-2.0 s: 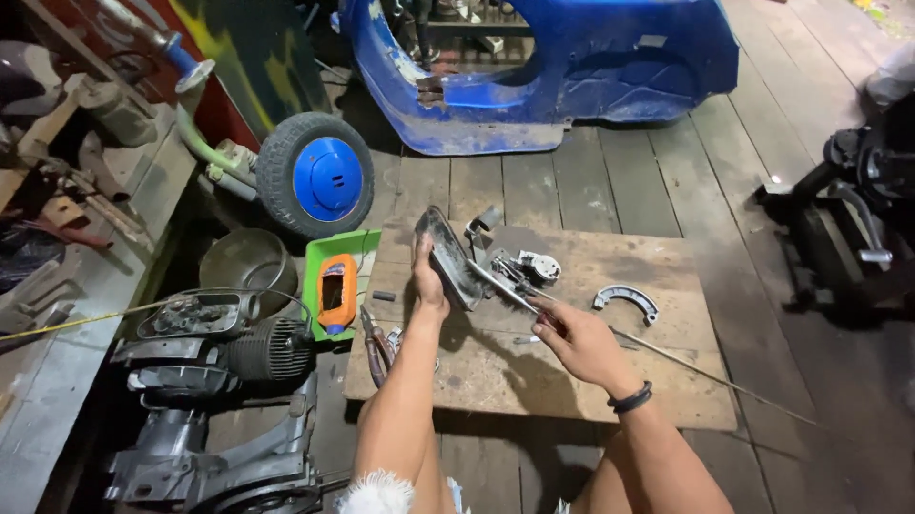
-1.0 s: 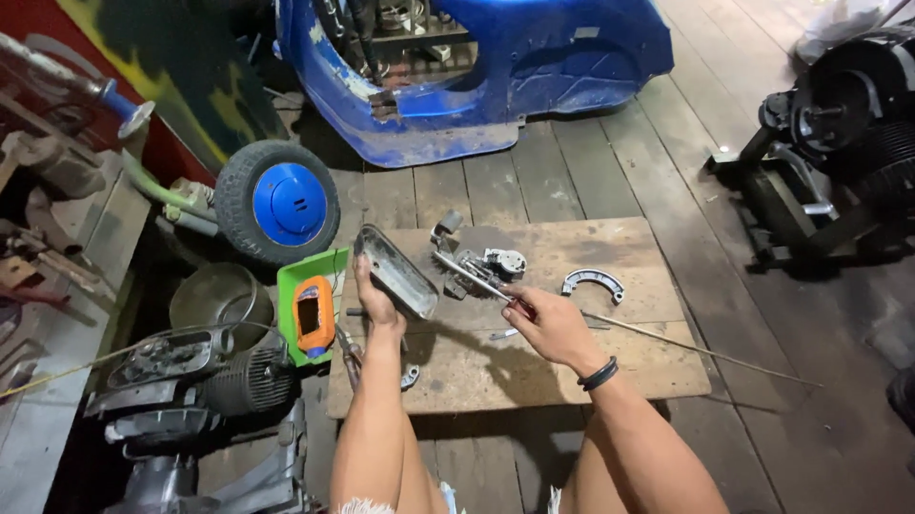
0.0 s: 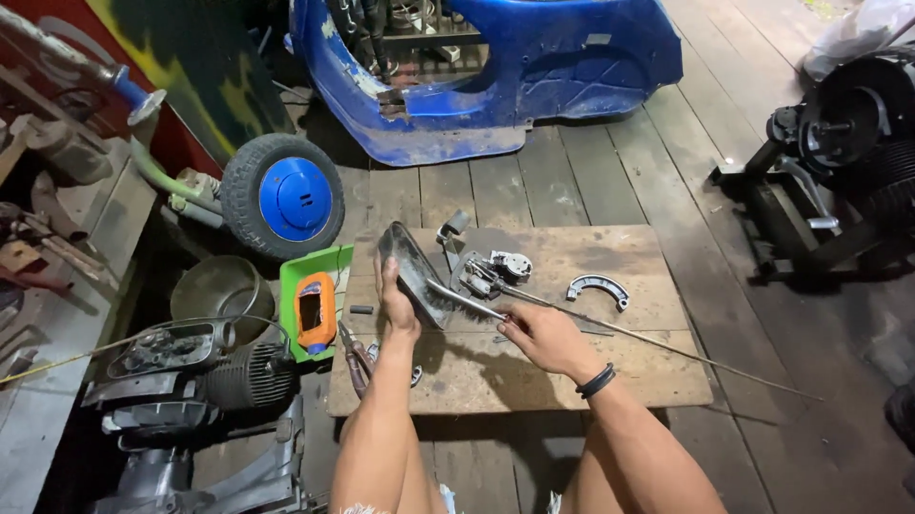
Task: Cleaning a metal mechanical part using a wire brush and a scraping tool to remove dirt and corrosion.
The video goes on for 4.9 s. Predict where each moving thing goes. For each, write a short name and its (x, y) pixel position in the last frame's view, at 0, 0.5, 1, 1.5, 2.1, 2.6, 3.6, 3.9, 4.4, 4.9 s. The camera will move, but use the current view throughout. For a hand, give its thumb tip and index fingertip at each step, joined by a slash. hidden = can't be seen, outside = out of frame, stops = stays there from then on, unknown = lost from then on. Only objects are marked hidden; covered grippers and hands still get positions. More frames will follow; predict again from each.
gray oblong metal cover: (413, 276) (411, 278) (420, 279) (420, 280) (422, 281) (422, 281) (456, 291) (449, 286) (460, 295) (448, 287)
wire brush with red handle: (473, 304) (467, 303) (472, 303) (472, 304) (473, 305) (472, 305) (482, 291) stops
left hand: (392, 250)/(385, 237) (398, 253)/(389, 233) (406, 255)/(395, 238) (408, 250)/(392, 238) (407, 250)/(396, 238) (409, 253)/(400, 239) (420, 263)/(445, 259) (410, 257)/(432, 255) (424, 265)/(445, 261) (418, 256)/(433, 249)
right hand: (504, 329)/(501, 316) (507, 329)/(491, 308) (506, 329)/(499, 321) (506, 328)/(494, 314) (508, 327)/(493, 301) (503, 327)/(492, 310) (502, 318)/(493, 298) (506, 320)/(494, 301) (498, 306)/(487, 288) (498, 318)/(488, 296)

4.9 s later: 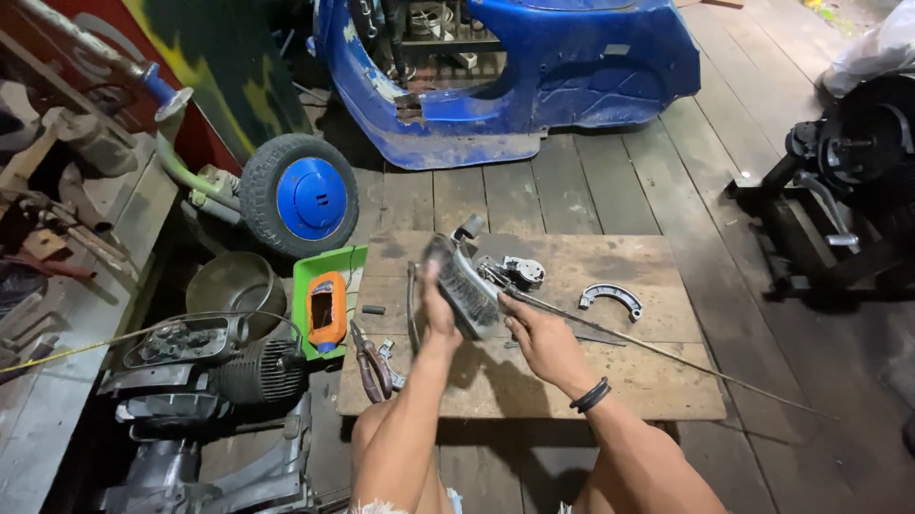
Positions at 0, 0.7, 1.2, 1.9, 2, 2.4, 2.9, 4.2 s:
left hand: (430, 256)/(445, 250) (446, 265)/(447, 260) (441, 250)/(418, 255) (445, 266)/(440, 249) (431, 256)/(417, 253) (426, 254)/(420, 241) (415, 252)/(436, 242) (424, 252)/(420, 248)

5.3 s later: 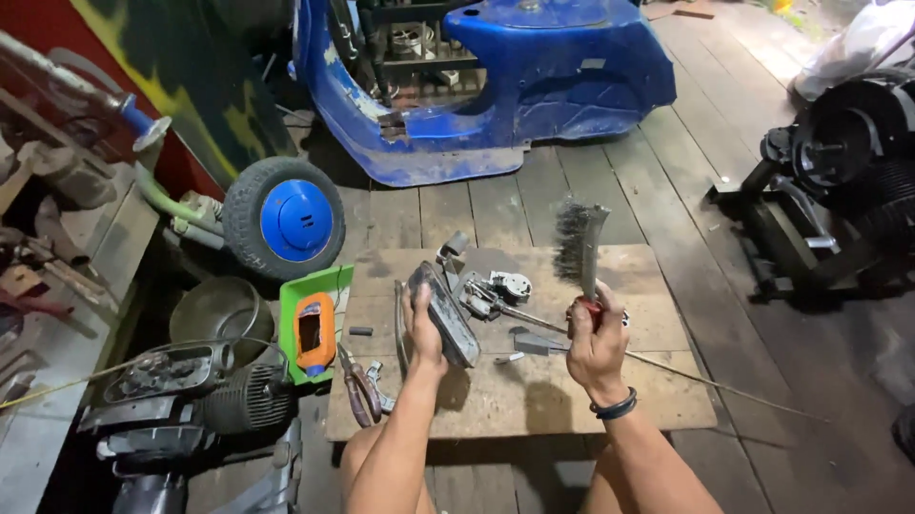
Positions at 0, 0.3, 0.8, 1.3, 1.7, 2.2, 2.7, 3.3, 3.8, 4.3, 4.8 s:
gray oblong metal cover: (448, 314) (446, 318) (435, 314) (429, 308) (425, 304) (424, 310) (443, 324) (437, 326) (439, 329) (441, 331) (445, 315)
wire brush with red handle: (588, 267) (509, 300) (523, 284) (473, 319) (468, 315) (582, 262) (569, 274) (512, 308) (512, 308) (511, 306) (486, 329)
left hand: (425, 278)/(411, 277) (425, 281)/(415, 278) (410, 283)/(405, 274) (412, 286)/(399, 266) (402, 276)/(395, 256) (402, 276)/(399, 269) (427, 289)/(409, 280) (418, 298)/(405, 282) (425, 297)/(408, 282) (431, 292)/(406, 285) (420, 290)/(410, 280)
right hand: (585, 305)/(595, 282) (526, 329)/(531, 332) (536, 322)/(545, 304) (504, 354)/(506, 342) (495, 348)/(500, 337) (587, 304)/(598, 287) (560, 311)/(566, 318) (542, 340)/(547, 327) (540, 339)/(544, 327) (536, 333)/(540, 325) (520, 359)/(519, 352)

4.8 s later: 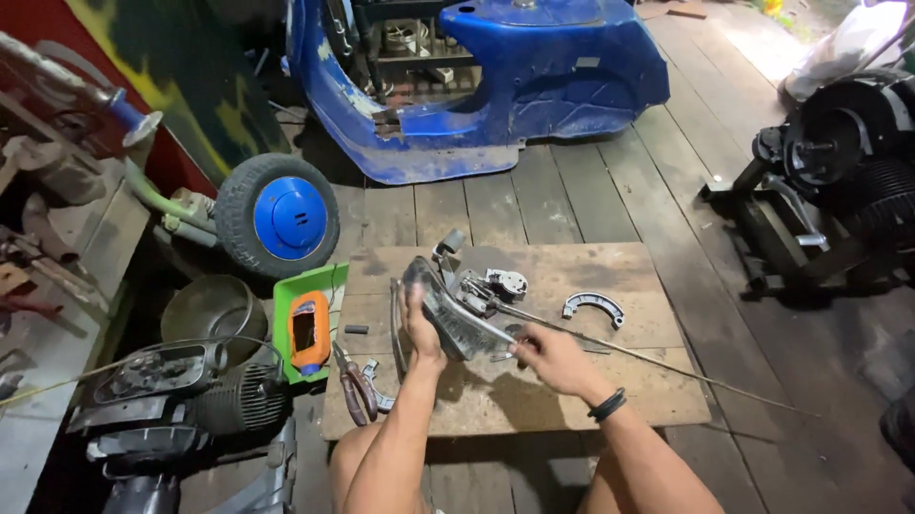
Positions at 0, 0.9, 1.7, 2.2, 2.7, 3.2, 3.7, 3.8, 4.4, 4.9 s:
gray oblong metal cover: (442, 308) (423, 327) (437, 321) (440, 321) (434, 319) (434, 307) (439, 309) (451, 314) (411, 300) (421, 297)
wire brush with red handle: (482, 323) (526, 319) (479, 324) (493, 303) (522, 273) (483, 304) (470, 306) (473, 302) (485, 289) (494, 321)
left hand: (417, 284)/(406, 274) (406, 284)/(389, 282) (420, 291)/(402, 273) (430, 280)/(405, 273) (419, 283)/(398, 277) (413, 285)/(400, 265) (417, 284)/(413, 267) (427, 285)/(424, 273) (381, 279)/(380, 259) (400, 280)/(392, 244)
right hand: (516, 352)/(515, 345) (552, 352)/(558, 334) (510, 347)/(516, 337) (521, 338)/(531, 322) (526, 318)/(541, 288) (511, 346)/(513, 329) (494, 338)/(509, 335) (493, 335)/(508, 334) (513, 324)/(526, 313) (528, 338)/(538, 350)

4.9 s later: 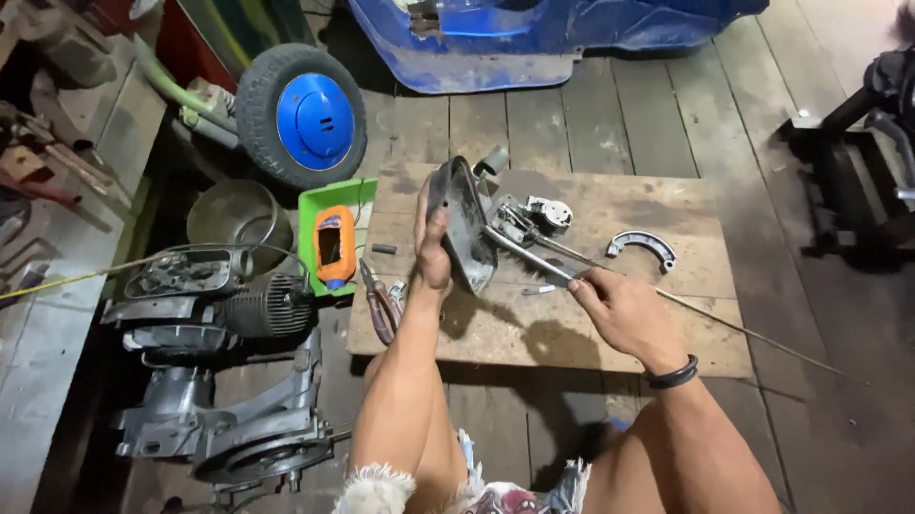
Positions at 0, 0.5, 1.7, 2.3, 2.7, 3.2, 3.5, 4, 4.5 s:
gray oblong metal cover: (465, 227) (488, 252) (487, 248) (484, 247) (486, 246) (471, 232) (472, 227) (469, 240) (451, 219)
wire brush with red handle: (539, 261) (532, 225) (629, 184) (661, 179) (636, 193) (591, 211) (578, 230) (651, 206) (663, 217)
left hand: (444, 205)/(436, 165) (474, 204)/(459, 193) (481, 205)/(461, 193) (478, 211)/(465, 197) (478, 210)/(464, 190) (444, 199)/(441, 183) (428, 190)/(460, 180) (413, 202)/(464, 187) (398, 202)/(427, 186)
right hand: (577, 284)/(584, 297) (562, 254)/(582, 266) (617, 235)/(645, 214) (642, 226)/(645, 210) (620, 236)/(619, 237) (599, 246)/(604, 246) (597, 268)/(604, 243) (660, 249)/(672, 228) (650, 265)/(664, 258)

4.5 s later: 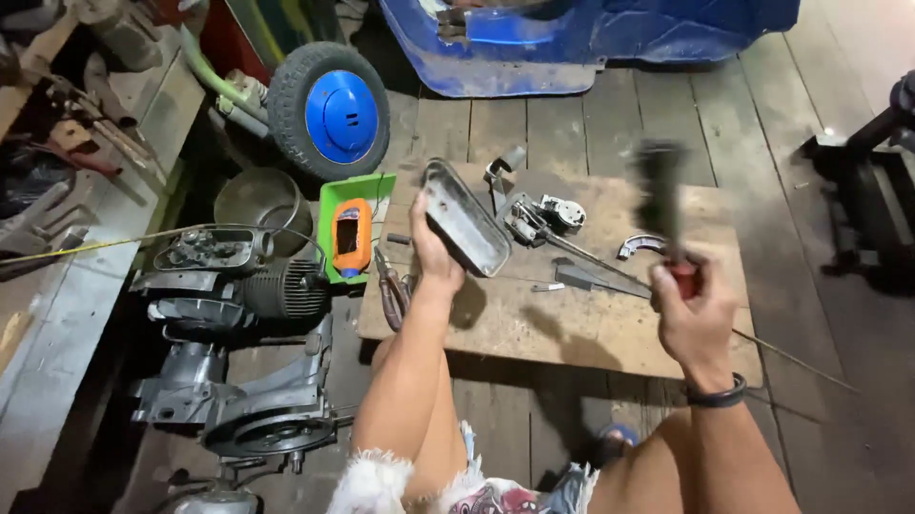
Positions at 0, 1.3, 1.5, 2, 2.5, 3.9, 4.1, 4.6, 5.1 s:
gray oblong metal cover: (463, 218) (490, 231) (509, 239) (493, 232) (488, 226) (505, 226) (505, 232) (564, 255) (530, 232)
wire brush with red handle: (671, 223) (529, 248) (535, 236) (533, 247) (540, 249) (637, 207) (628, 211) (668, 201) (630, 208)
left hand: (413, 199)/(442, 186) (468, 209)/(465, 175) (479, 217)/(472, 186) (467, 211)/(460, 179) (468, 203)/(446, 191) (451, 199)/(485, 183) (462, 200)/(494, 188) (588, 290)/(568, 230) (558, 264)/(523, 196)
right hand: (656, 269)/(669, 264) (557, 287)/(569, 291) (555, 268)/(565, 270) (556, 282)/(567, 282) (563, 283)/(579, 289) (630, 252)/(640, 241) (624, 253)/(637, 247) (657, 241)/(666, 234) (633, 257)/(639, 232)

